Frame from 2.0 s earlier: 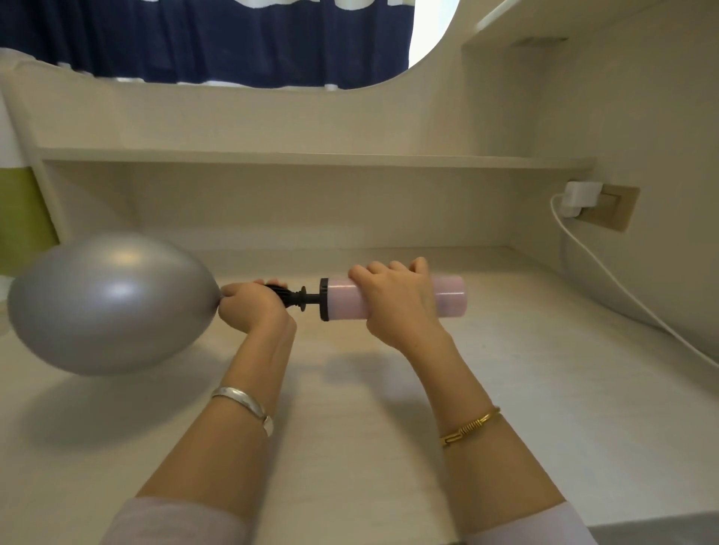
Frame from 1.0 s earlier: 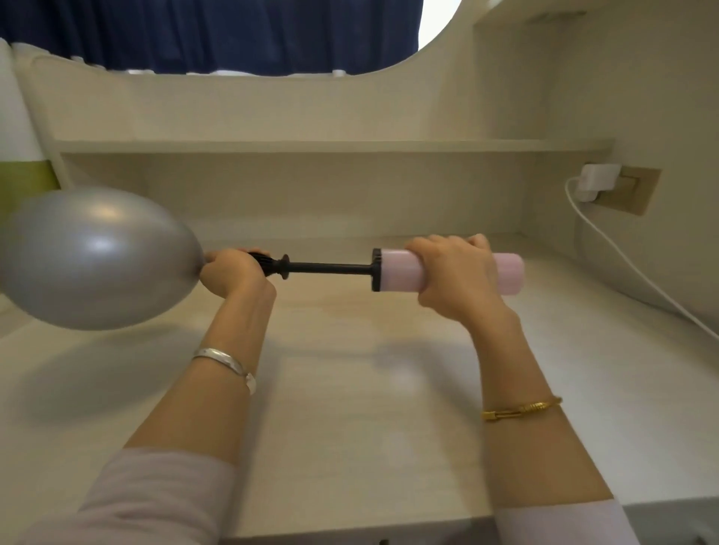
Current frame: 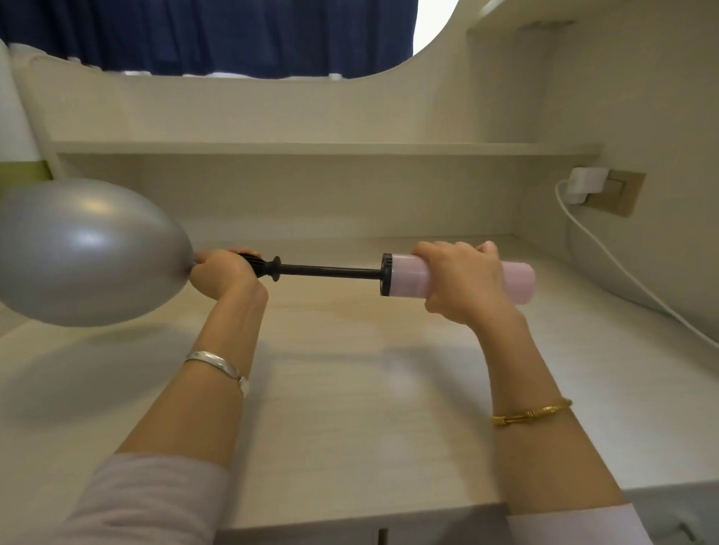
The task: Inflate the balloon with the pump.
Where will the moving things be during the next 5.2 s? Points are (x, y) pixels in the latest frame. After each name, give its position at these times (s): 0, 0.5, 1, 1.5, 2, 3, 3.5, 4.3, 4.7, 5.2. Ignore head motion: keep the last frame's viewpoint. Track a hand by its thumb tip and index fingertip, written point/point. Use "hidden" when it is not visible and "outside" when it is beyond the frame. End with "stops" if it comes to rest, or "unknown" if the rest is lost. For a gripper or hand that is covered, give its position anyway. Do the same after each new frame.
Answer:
silver balloon: (88, 252) (122, 233) (122, 271) (87, 249) (100, 254) (74, 256) (117, 280) (116, 258) (90, 285) (122, 261)
pink hand pump with black nozzle: (431, 279) (406, 276) (392, 274) (432, 275) (385, 281) (433, 283) (381, 290) (379, 297) (422, 296) (390, 292)
left hand: (205, 260)/(227, 255) (235, 250)/(257, 248) (237, 262)/(256, 257) (191, 249)/(214, 246) (223, 257)/(247, 255) (196, 248)/(218, 245) (243, 269)/(267, 267) (240, 269)/(265, 266) (207, 274)/(231, 270) (245, 265)/(272, 264)
right hand: (434, 289)/(415, 263) (407, 285)/(388, 257) (395, 278)/(374, 256) (435, 291)/(417, 261) (387, 297)/(366, 265) (433, 303)/(416, 270) (381, 303)/(361, 276) (380, 311)/(361, 283) (425, 311)/(403, 285) (390, 308)/(371, 279)

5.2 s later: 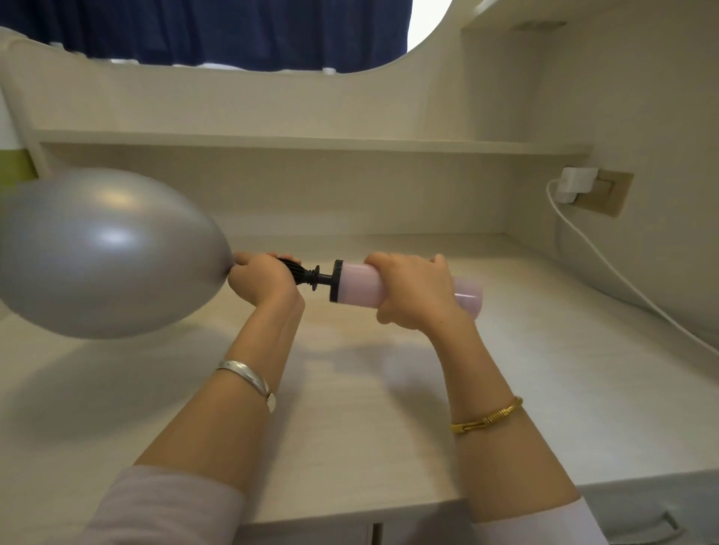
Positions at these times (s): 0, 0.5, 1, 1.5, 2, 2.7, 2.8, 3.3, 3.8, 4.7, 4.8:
silver balloon: (110, 253) (101, 264) (82, 280) (82, 269) (76, 284) (92, 256) (107, 275) (82, 259) (97, 251) (84, 265) (89, 276)
pink hand pump with black nozzle: (385, 288) (406, 289) (419, 293) (379, 292) (408, 289) (394, 291) (376, 292) (411, 292) (387, 296) (404, 295) (403, 296)
left hand: (239, 259)/(266, 258) (230, 258)/(255, 256) (211, 272)/(233, 267) (219, 267)/(244, 264) (215, 267)/(239, 262) (225, 262)/(250, 260) (235, 266)/(255, 264) (215, 261)/(236, 259) (230, 261)/(248, 259) (220, 268)/(234, 265) (222, 270)/(236, 268)
right hand: (385, 304)/(366, 274) (403, 300)/(385, 275) (420, 312)/(398, 283) (378, 310)/(361, 278) (406, 300)/(387, 274) (391, 307)/(376, 279) (374, 305)/(359, 279) (408, 312)/(391, 280) (379, 318)/(367, 283) (400, 315)/(383, 285) (397, 315)/(381, 287)

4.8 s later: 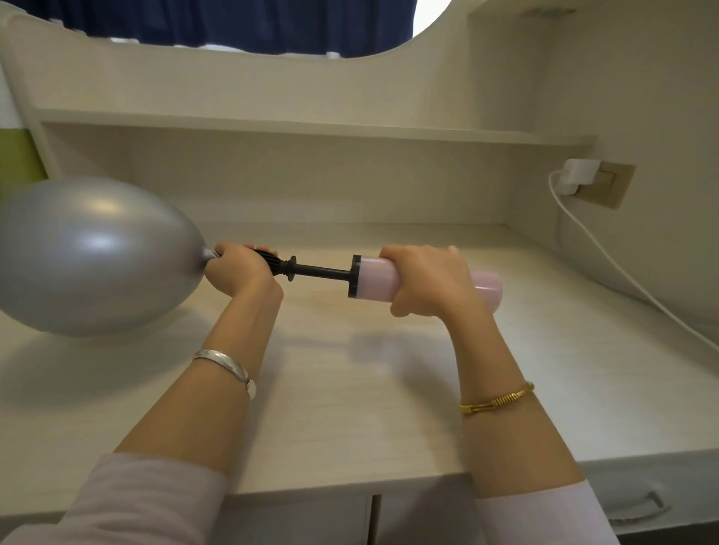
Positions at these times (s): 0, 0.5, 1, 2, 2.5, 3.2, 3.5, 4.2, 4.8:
silver balloon: (94, 256) (109, 244) (133, 268) (97, 247) (119, 252) (119, 245) (89, 258) (101, 239) (125, 251)
pink hand pump with black nozzle: (403, 282) (392, 280) (377, 285) (413, 282) (387, 285) (395, 278) (415, 281) (403, 289) (381, 287)
left hand: (225, 253)/(239, 251) (235, 249)/(253, 248) (253, 260)/(263, 257) (220, 249)/(238, 244) (241, 255)/(258, 252) (246, 251)/(265, 248) (218, 255)/(233, 250) (235, 244)/(253, 245) (252, 254)/(269, 253)
right hand: (397, 300)/(382, 272) (385, 302)/(371, 272) (370, 299)/(355, 273) (408, 304)/(390, 271) (381, 303)/(363, 272) (391, 295)/(373, 267) (413, 303)/(393, 272) (398, 313)/(381, 281) (376, 307)/(359, 278)

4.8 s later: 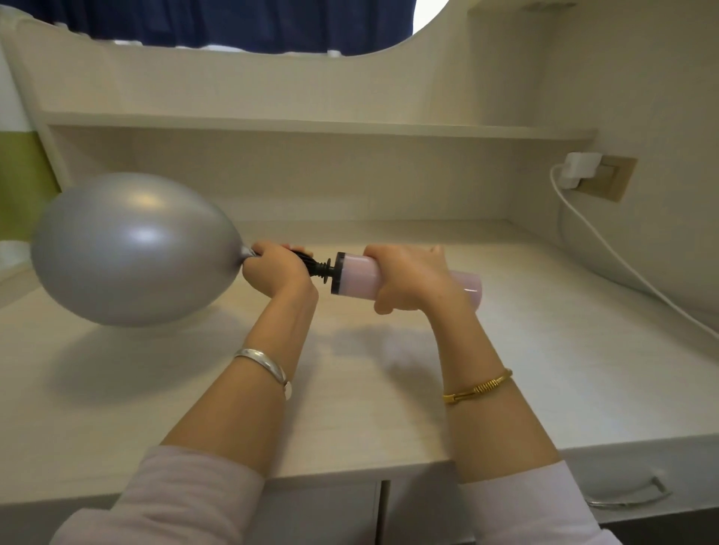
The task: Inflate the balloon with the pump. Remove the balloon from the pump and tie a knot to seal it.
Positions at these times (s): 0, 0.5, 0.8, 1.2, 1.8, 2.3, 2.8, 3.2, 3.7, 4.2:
silver balloon: (137, 249) (109, 265) (151, 253) (156, 239) (184, 252) (268, 216) (316, 223) (339, 215) (337, 185) (351, 216)
pink hand pump with black nozzle: (386, 281) (423, 284) (390, 283) (378, 288) (397, 301) (389, 304) (370, 316) stops
left hand: (259, 251)/(276, 250) (234, 256)/(250, 252) (264, 258)/(276, 254) (264, 249)/(277, 249) (266, 265)/(262, 256) (294, 252)/(308, 262) (325, 272)/(331, 271) (327, 261)/(335, 271) (329, 238)/(338, 253) (323, 206)/(309, 225)
right hand: (382, 301)/(364, 273) (424, 309)/(405, 282) (383, 306)/(366, 272) (366, 309)/(323, 257) (371, 319)/(345, 280) (360, 276)/(387, 266) (342, 292)/(362, 290) (364, 238)/(362, 234) (337, 228)/(324, 219) (338, 188)/(336, 195)

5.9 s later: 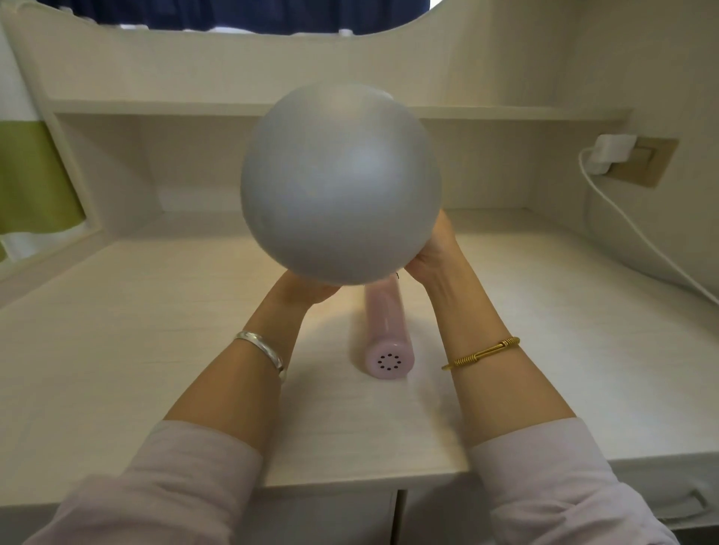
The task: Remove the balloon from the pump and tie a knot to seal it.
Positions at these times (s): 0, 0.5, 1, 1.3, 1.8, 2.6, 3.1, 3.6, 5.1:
silver balloon: hidden hidden (340, 301) (317, 279) (309, 263) (313, 269) (309, 273) (306, 273) (312, 277)

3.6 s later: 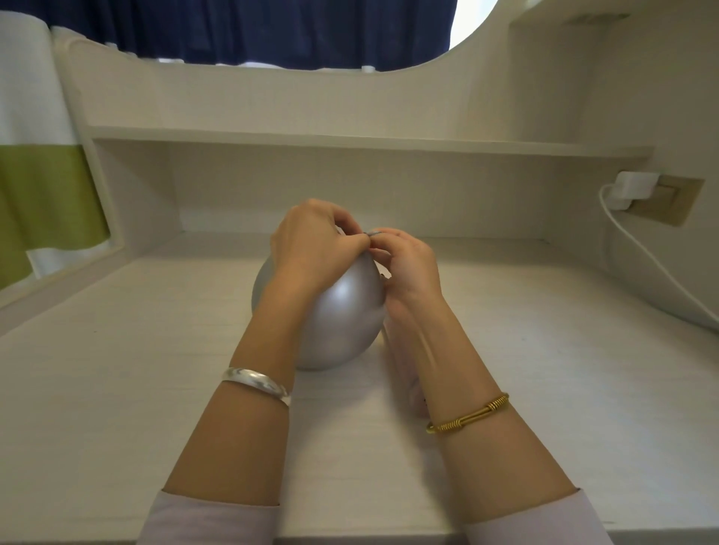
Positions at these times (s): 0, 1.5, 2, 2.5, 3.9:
silver balloon: (324, 303) (330, 307) (331, 305) (341, 293) (359, 251)
left hand: (370, 233)/(368, 236) (374, 240)/(374, 239) (374, 235)/(373, 237) (362, 212)/(364, 211) (385, 237)/(380, 232)
right hand: (363, 243)/(366, 236) (371, 253)/(374, 248) (373, 247)/(374, 247) (359, 229)/(355, 217) (387, 208)/(373, 235)

